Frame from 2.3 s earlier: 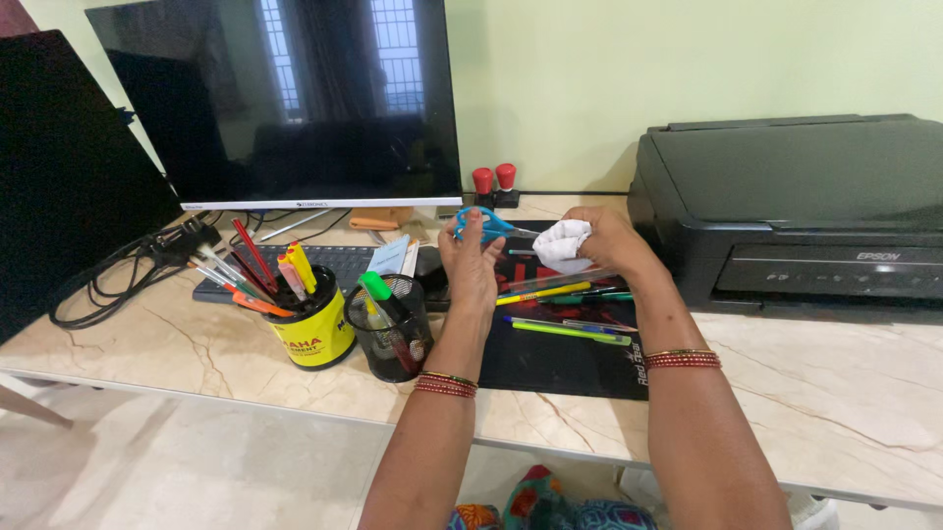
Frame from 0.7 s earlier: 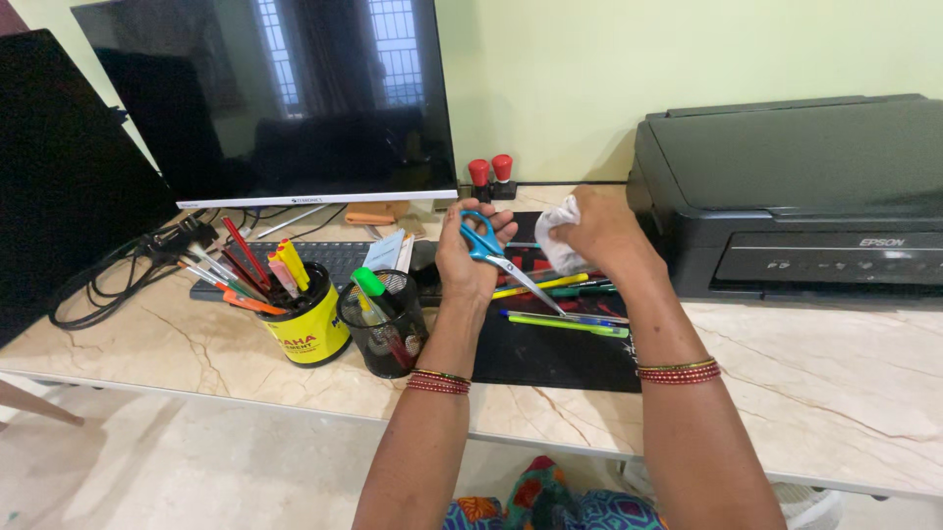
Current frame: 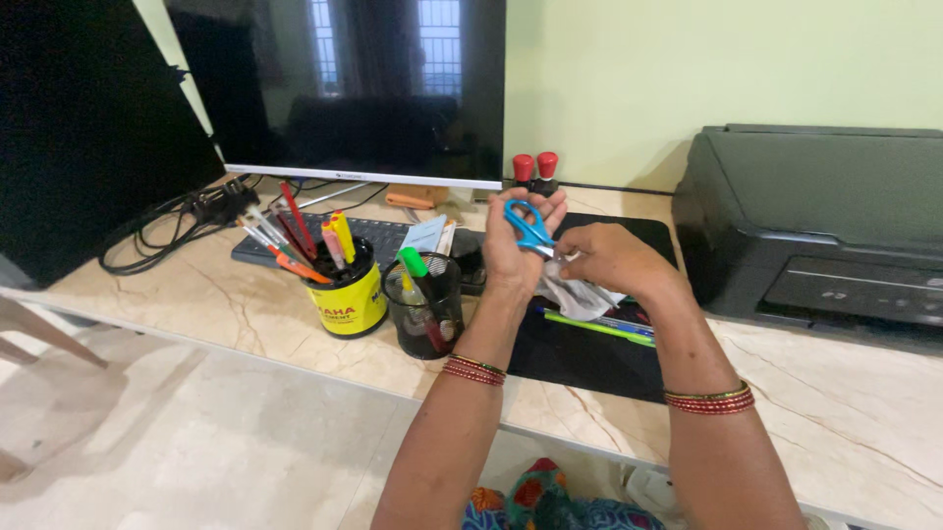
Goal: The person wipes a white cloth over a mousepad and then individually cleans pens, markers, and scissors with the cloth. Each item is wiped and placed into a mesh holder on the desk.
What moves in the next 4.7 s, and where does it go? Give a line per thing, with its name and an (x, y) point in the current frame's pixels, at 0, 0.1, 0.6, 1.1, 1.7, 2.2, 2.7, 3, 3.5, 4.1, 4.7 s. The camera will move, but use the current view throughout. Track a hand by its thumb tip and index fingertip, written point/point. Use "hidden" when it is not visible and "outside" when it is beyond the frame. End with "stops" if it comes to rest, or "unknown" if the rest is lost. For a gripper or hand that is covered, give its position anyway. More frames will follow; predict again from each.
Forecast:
blue-handled scissors: (542, 244) (550, 237) (531, 206) (398, 243) (409, 259) (405, 267) (403, 267) (384, 291) stops
white cloth: (578, 294) (580, 289) (564, 286) (559, 295) (561, 294) (558, 294) (559, 304) (563, 299) (645, 194) (687, 180) (644, 193)
left hand: (490, 195)/(523, 193) (512, 196)/(533, 187) (533, 178)/(523, 151) (404, 200)/(395, 172) (410, 229)/(388, 195) (395, 207)/(372, 187) (401, 236)/(392, 209) (419, 250)/(408, 214) (427, 256)/(401, 216) (616, 301)/(616, 287) (610, 299)/(619, 283)
right hand: (563, 277)/(560, 259) (568, 270)/(567, 249) (594, 273)/(582, 260) (587, 284)/(578, 262) (590, 282)/(578, 258) (583, 283)/(573, 259) (572, 290)/(568, 275) (573, 277)/(574, 266) (674, 164)/(673, 165) (710, 161)/(714, 144) (657, 168)/(666, 163)

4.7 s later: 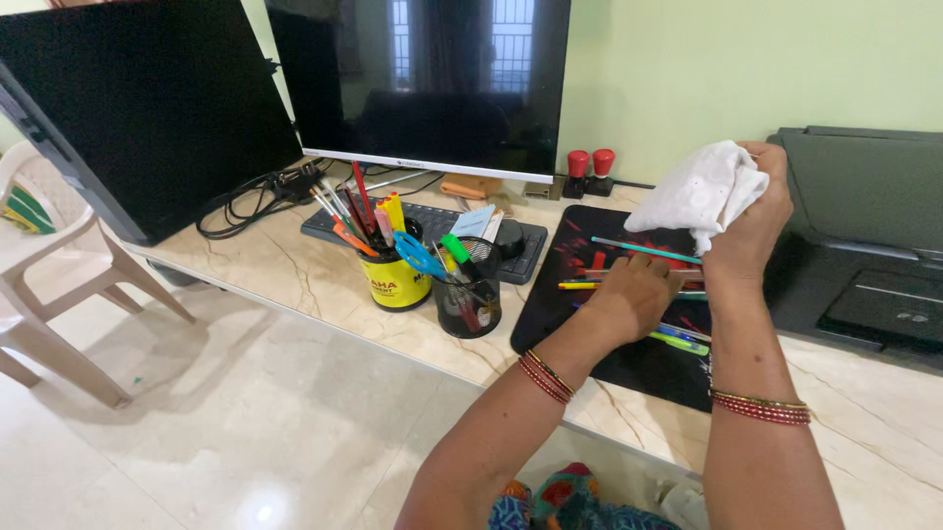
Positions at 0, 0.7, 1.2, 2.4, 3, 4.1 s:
white cloth: (703, 191) (630, 193) (676, 186) (643, 197) (601, 218) (628, 256)
dark green pen: (685, 294) (639, 166) (649, 224) (644, 175) (585, 205) (579, 205)
left hand: (658, 299)/(669, 284) (611, 224)/(613, 207) (639, 241)/(639, 228) (617, 234)/(611, 232) (577, 204)/(587, 203) (538, 202)/(547, 196)
right hand: (720, 167)/(730, 162) (634, 200)/(624, 193) (690, 184)/(691, 174) (636, 205)/(644, 199) (607, 239)/(620, 222) (639, 254)/(659, 211)

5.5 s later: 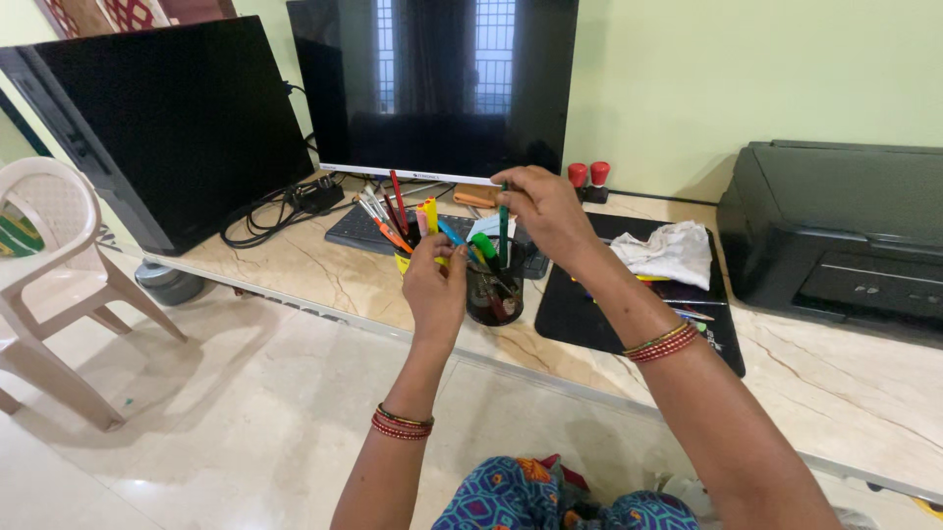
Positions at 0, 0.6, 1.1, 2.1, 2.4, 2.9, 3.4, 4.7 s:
blue-handled scissors: (461, 246) (484, 235) stops
white cloth: (667, 253) (667, 253) (667, 253) (633, 253) (630, 260) (638, 254) (630, 227) (638, 234)
teal pencil: (604, 239) (604, 239) (604, 239) (610, 241) (612, 242) (619, 240) (611, 222) (586, 210)
left hand: (462, 249)/(449, 240) (479, 221)/(478, 210) (482, 223)/(483, 210) (623, 237)/(622, 228) (600, 212)/(607, 206) (589, 236)/(593, 236) (623, 226)/(630, 223) (569, 198)/(568, 188)
right hand: (503, 198)/(497, 181) (505, 229)/(489, 205) (499, 231)/(500, 221) (641, 260)/(653, 247) (658, 246)/(657, 243) (649, 249)/(649, 244) (635, 239)/(641, 219) (646, 243)/(654, 237)

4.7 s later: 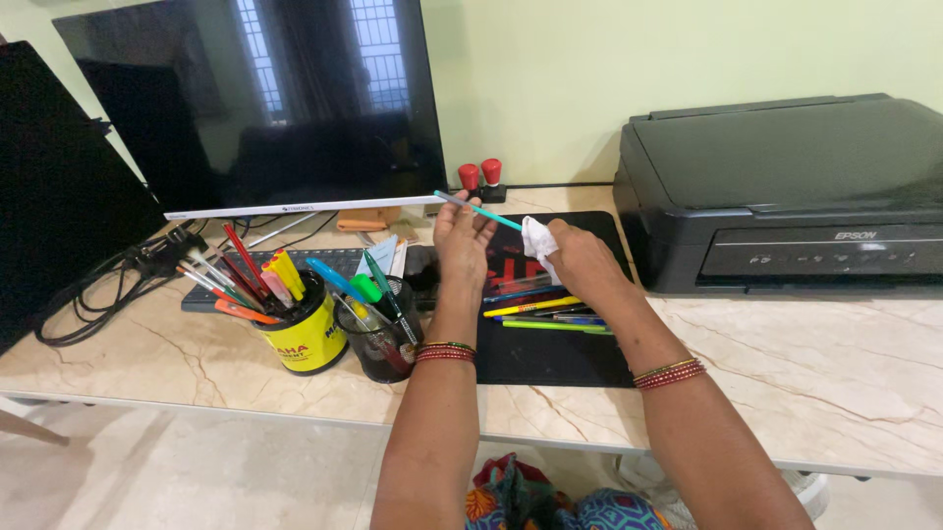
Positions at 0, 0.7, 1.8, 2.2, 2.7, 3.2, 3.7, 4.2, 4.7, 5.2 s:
white cloth: (539, 243) (566, 227) (565, 239) (564, 215) (560, 243) (595, 283) stops
teal pencil: (489, 215) (566, 192) (572, 193) (545, 195) (560, 206) (456, 290) (377, 174) (386, 210) (387, 256) (391, 285)
left hand: (467, 206)/(465, 194) (552, 227)/(553, 225) (546, 228)/(552, 235) (532, 219)/(534, 216) (542, 231)/(560, 221) (422, 321)/(443, 306) (349, 330)/(339, 283) (375, 351)/(372, 325) stops
right hand: (550, 250)/(558, 242) (574, 215)/(572, 200) (563, 223)/(572, 216) (567, 231)/(578, 219) (566, 253)/(574, 240) (472, 311)/(455, 274) (365, 234)/(361, 208) (381, 262)/(385, 242) (379, 281)/(387, 262) (377, 279)/(382, 259)

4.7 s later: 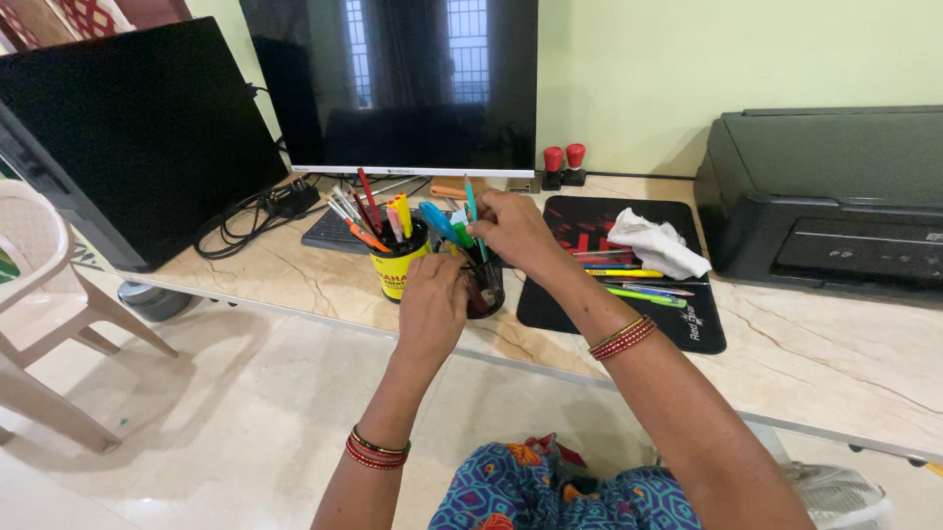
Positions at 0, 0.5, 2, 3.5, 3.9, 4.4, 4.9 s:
white cloth: (657, 244) (657, 244) (634, 241) (672, 209) (665, 215) (669, 208) (674, 211)
teal pencil: (474, 213) (474, 239) (456, 237) stops
bunch of clear pens: (601, 255) (601, 255) (607, 256) (626, 204) (626, 204) (632, 191) (635, 211)
left hand: (459, 283)/(462, 257) (461, 282)/(466, 259) (605, 265)/(590, 248) (591, 221)/(596, 217) (610, 226)/(606, 191) (607, 213)/(614, 203) (612, 224)/(624, 220)
right hand: (470, 229)/(478, 215) (469, 226)/(475, 211) (633, 253)/(630, 237) (668, 192)/(678, 179) (667, 186)/(668, 187) (682, 176)/(680, 174) (666, 188)/(681, 177)

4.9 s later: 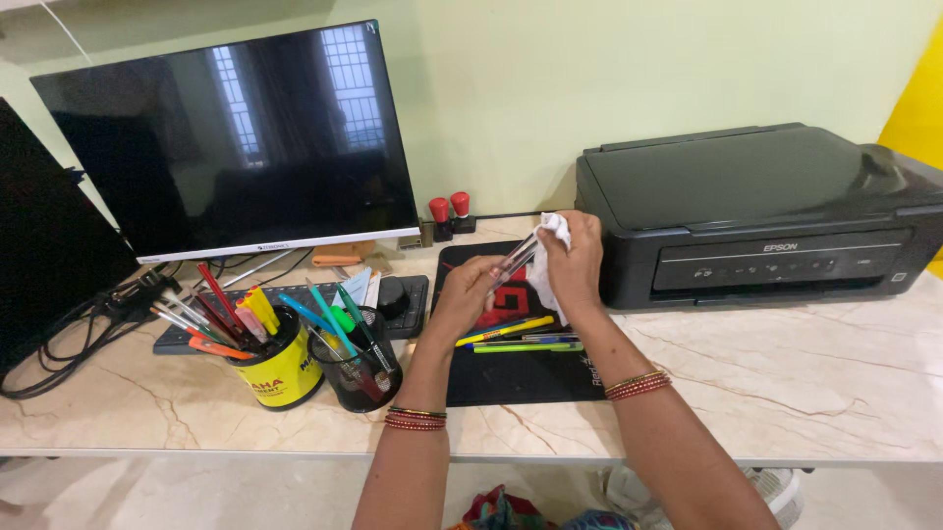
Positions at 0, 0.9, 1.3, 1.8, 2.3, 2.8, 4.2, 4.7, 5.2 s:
white cloth: (545, 265) (526, 281) (513, 329) (509, 317) (473, 340) (505, 337) (515, 316) (517, 308) (498, 277)
bunch of clear pens: (517, 256) (535, 230) (478, 303) (459, 304) (434, 265) (440, 272) (475, 247) (453, 262) (335, 300)
left hand: (498, 272)/(510, 265) (507, 267)/(510, 265) (483, 253)/(490, 252) (406, 238)/(415, 222) (405, 237)/(409, 223) (403, 241)/(399, 239) (473, 254)/(462, 225) (439, 237)/(435, 223) (300, 249)/(301, 217)
right hand: (541, 231)/(552, 220) (518, 234)/(518, 240) (471, 286)/(465, 280) (475, 282)/(481, 277) (449, 303)/(442, 275) (465, 304)/(475, 296) (501, 264)/(500, 255) (494, 279)/(499, 267) (494, 274)/(500, 274)

